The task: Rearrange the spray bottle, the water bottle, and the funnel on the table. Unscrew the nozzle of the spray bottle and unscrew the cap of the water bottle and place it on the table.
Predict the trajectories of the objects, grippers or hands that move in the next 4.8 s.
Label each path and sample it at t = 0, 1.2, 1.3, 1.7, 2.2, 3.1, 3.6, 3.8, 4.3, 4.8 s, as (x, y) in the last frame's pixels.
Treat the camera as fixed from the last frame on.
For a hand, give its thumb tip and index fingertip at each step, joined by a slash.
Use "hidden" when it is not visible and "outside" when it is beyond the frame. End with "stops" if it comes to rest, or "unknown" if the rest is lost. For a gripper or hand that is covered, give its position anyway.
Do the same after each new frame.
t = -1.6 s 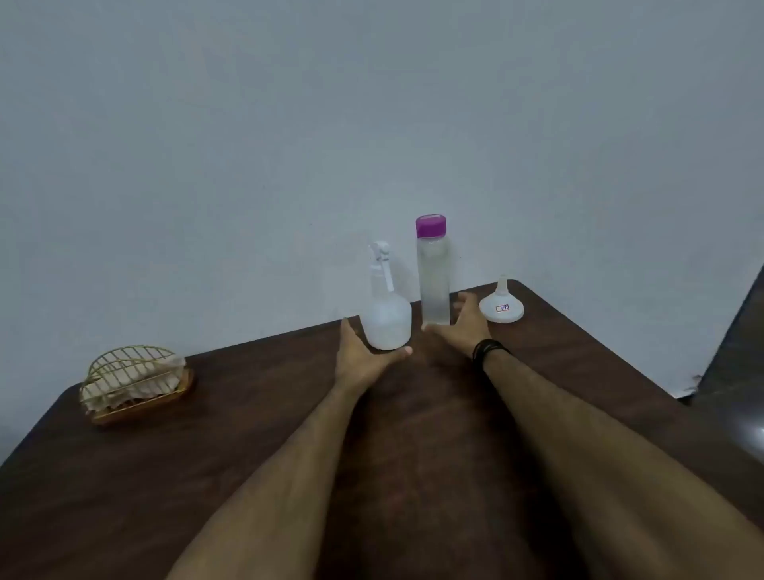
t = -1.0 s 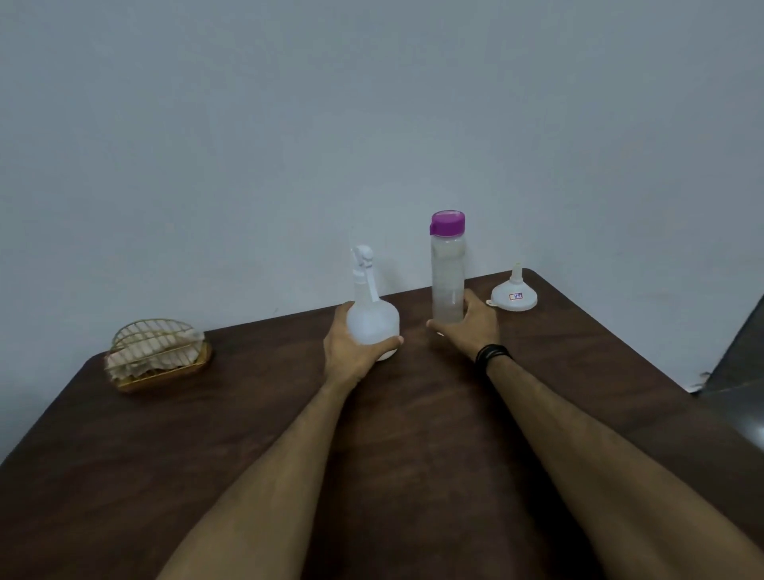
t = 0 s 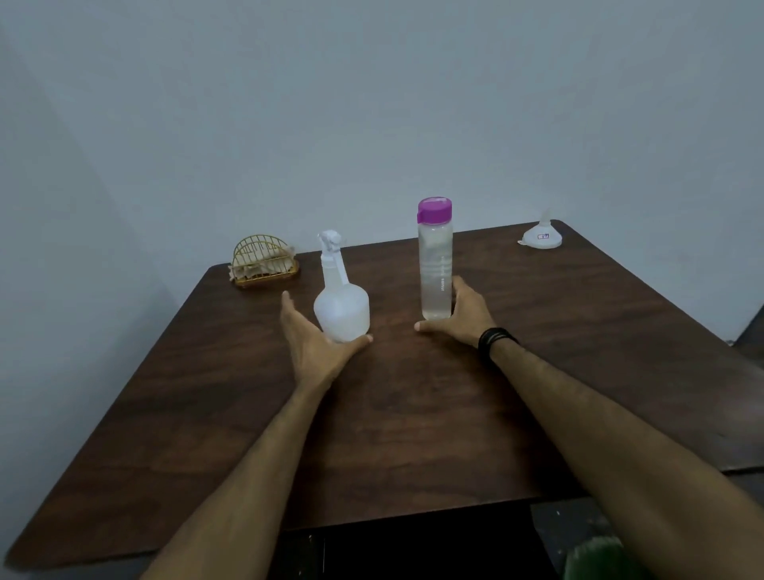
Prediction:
white plastic funnel: (542, 234) (542, 234) (543, 234) (532, 238) (523, 275) (521, 296) stops
left hand: (370, 338)/(286, 294) (535, 314)/(508, 282) (534, 313)/(508, 281) (533, 314)/(507, 282) (519, 326)/(490, 296) (343, 307)/(335, 306) (335, 266)/(341, 258) (333, 265)/(344, 257) (361, 268)/(335, 254) (349, 266)/(346, 252)
right hand: (414, 324)/(438, 285) (528, 244)/(563, 233) (526, 239)/(568, 225) (513, 246)/(536, 235) (506, 286)/(527, 269) (422, 329)/(426, 314) (325, 320)/(343, 280) (325, 319)/(342, 280) (329, 318)/(351, 283) (330, 319)/(351, 280)

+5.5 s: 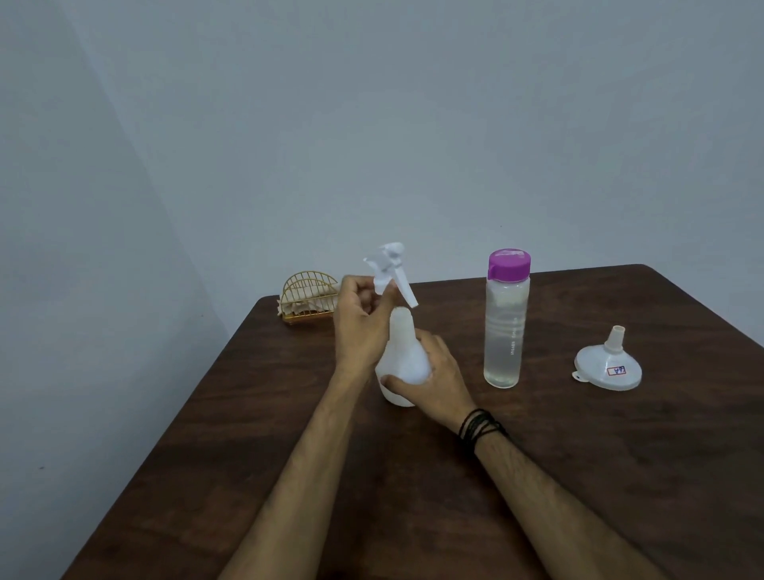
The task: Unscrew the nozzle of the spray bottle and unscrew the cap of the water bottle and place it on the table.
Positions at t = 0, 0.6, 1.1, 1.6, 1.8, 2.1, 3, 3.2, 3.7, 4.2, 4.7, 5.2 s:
white trigger nozzle with tube: (390, 264) (189, 131) (317, 351) (326, 379) (324, 391) stops
purple bottle cap: (509, 264) (509, 264) (509, 264) (509, 264) (509, 264) (509, 264) (515, 261) (512, 266) (511, 265) (512, 262) (515, 261) (513, 230)
left hand: (396, 283)/(382, 288) (243, 160)/(245, 175) (330, 362)/(325, 371) (336, 377)/(300, 376) (352, 327)/(335, 344) (484, 261)/(444, 237) (542, 266)/(470, 258) (502, 296)/(539, 244) (533, 288)/(527, 248) (534, 278)/(501, 246) (531, 285)/(511, 231) (532, 238)/(509, 222)
right hand: (385, 378)/(404, 331) (383, 381)/(406, 329) (387, 382)/(413, 333) (390, 379)/(422, 331) (434, 344)/(454, 326) (479, 341)/(535, 316) (481, 354)/(502, 334) stops

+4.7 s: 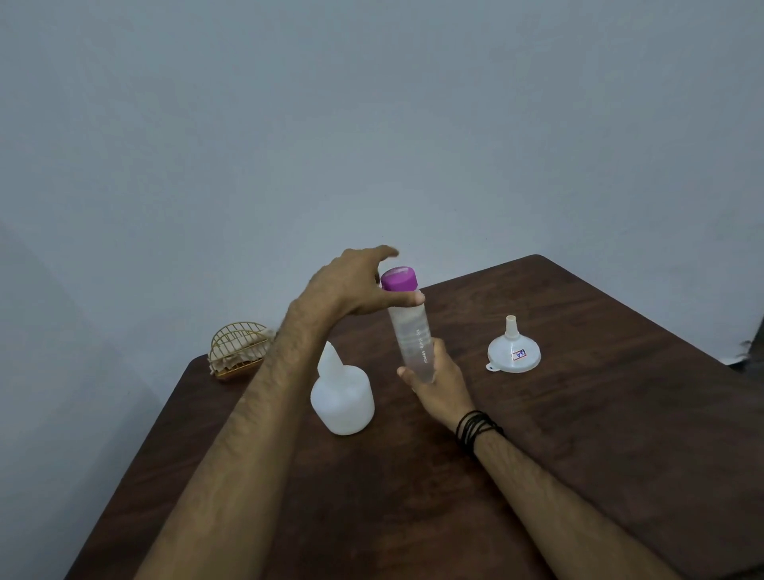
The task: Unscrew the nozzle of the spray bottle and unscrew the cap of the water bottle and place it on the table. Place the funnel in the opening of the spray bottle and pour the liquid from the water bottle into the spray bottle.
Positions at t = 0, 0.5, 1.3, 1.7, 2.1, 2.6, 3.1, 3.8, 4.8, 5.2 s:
translucent white spray bottle: (341, 393) (341, 393) (341, 393) (341, 393) (341, 393) (343, 388) (347, 392) (348, 393) (349, 400) (355, 405)
purple bottle cap: (400, 280) (389, 254) (213, 410) (209, 459) (206, 464) (201, 472) stops
white plastic funnel: (513, 350) (513, 350) (513, 350) (513, 350) (513, 350) (513, 350) (488, 369) (401, 362) (332, 331) (335, 332)
left hand: (418, 297)/(398, 252) (409, 257)/(391, 246) (230, 419)/(216, 394) (226, 468)/(214, 448) (258, 390)/(232, 377) (354, 378)/(318, 367) (356, 385)/(325, 372) (358, 389)/(330, 373) (358, 393)/(338, 374) (355, 371)/(297, 341)
right hand: (398, 368)/(416, 344) (397, 368)/(417, 344) (301, 512)/(283, 443) (303, 517)/(297, 456) (316, 506)/(310, 461) (473, 353)/(477, 352) (496, 358)/(491, 347) (404, 402)/(414, 328) (327, 364)/(336, 306) (398, 317)/(442, 278)

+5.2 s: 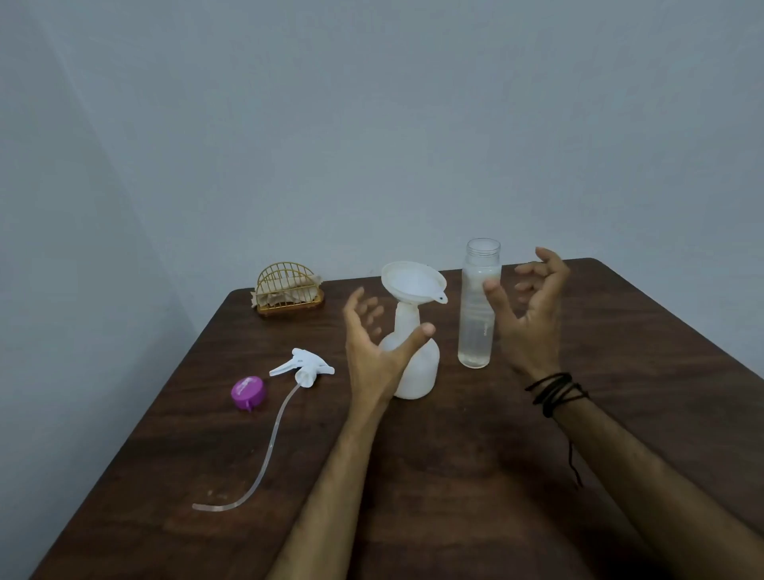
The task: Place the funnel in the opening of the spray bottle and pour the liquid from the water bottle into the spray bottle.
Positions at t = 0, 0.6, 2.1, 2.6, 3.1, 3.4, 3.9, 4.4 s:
tall clear water bottle: (479, 304) (477, 303) (497, 258) (504, 251) (509, 246) (512, 245) (511, 243) (513, 238)
left hand: (431, 325)/(368, 288) (445, 295)/(392, 263) (446, 293)/(386, 259) stops
right hand: (489, 281)/(533, 253) (445, 299)/(473, 274) (481, 272)/(455, 238) (495, 267)/(459, 234) (500, 265)/(464, 231) (502, 264)/(465, 232) (503, 263)/(463, 230) (502, 259)/(466, 226)

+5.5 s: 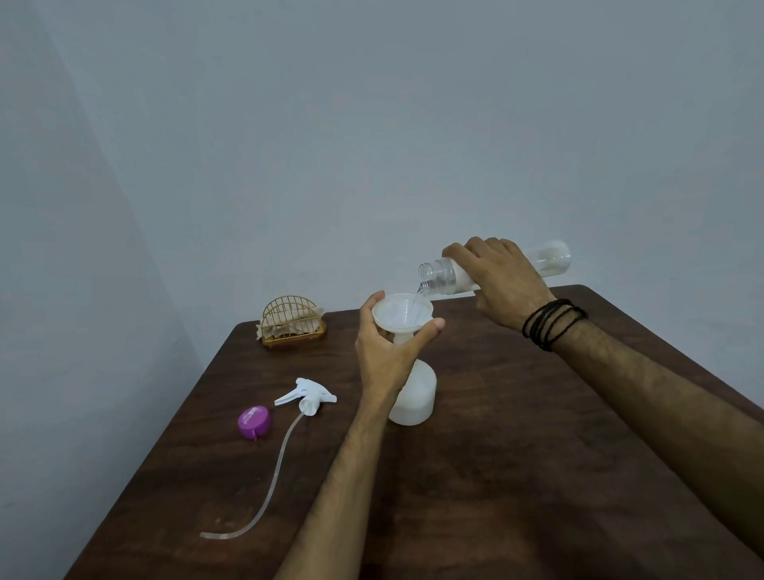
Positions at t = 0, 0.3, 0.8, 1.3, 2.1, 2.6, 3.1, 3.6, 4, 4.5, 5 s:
tall clear water bottle: (495, 267) (495, 267) (496, 266) (492, 263) (493, 263) (495, 261) (495, 261) (494, 259) (494, 255) (489, 249) (486, 244)
right hand: (487, 287)/(454, 261) (486, 287)/(452, 261) (486, 286)/(454, 260) (485, 282)/(450, 258) (486, 282)/(450, 258) (487, 283)/(452, 258) (487, 282)/(452, 258) (486, 278)/(451, 255) (488, 274)/(451, 252) (487, 272)/(447, 249) (487, 267)/(443, 243)

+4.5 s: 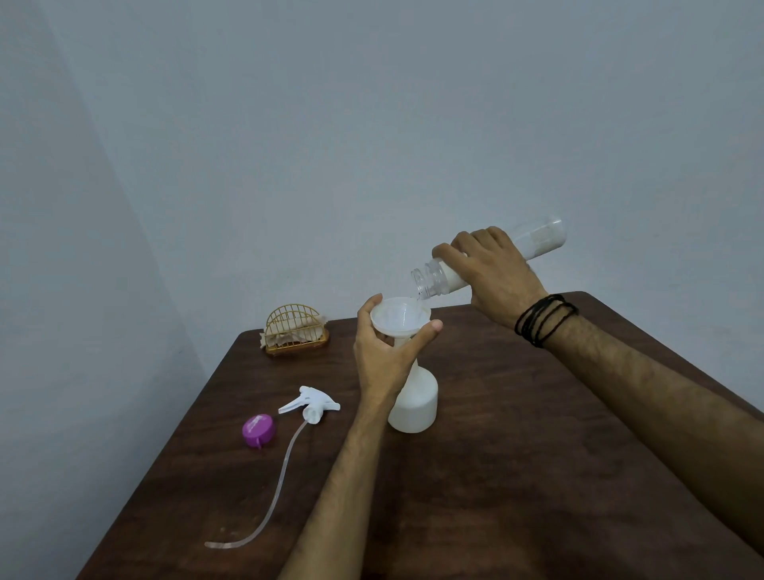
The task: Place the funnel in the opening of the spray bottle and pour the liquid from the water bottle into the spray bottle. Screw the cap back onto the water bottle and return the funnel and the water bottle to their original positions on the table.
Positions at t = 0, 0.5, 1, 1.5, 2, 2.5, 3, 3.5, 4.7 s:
tall clear water bottle: (489, 257) (486, 252) (485, 249) (485, 251) (484, 282) (485, 349) (481, 371) (433, 398) (384, 404)
purple bottle cap: (259, 431) (259, 431) (259, 431) (259, 431) (259, 431) (259, 431) (259, 431) hidden (375, 348)
left hand: (435, 323)/(379, 294) (436, 322)/(379, 293) (436, 322)/(379, 294) (438, 324)/(382, 295) (439, 327)/(384, 298) (440, 328)/(383, 297) (352, 320)/(344, 321) (282, 415)/(253, 389) (393, 353)/(383, 324)
right hand: (487, 279)/(447, 257) (488, 274)/(444, 252) (489, 268)/(445, 249) (486, 267)/(442, 252) (475, 297)/(442, 272) (458, 352)/(469, 312) (454, 375)/(465, 337) (409, 408)/(413, 365) (361, 407)/(365, 362)

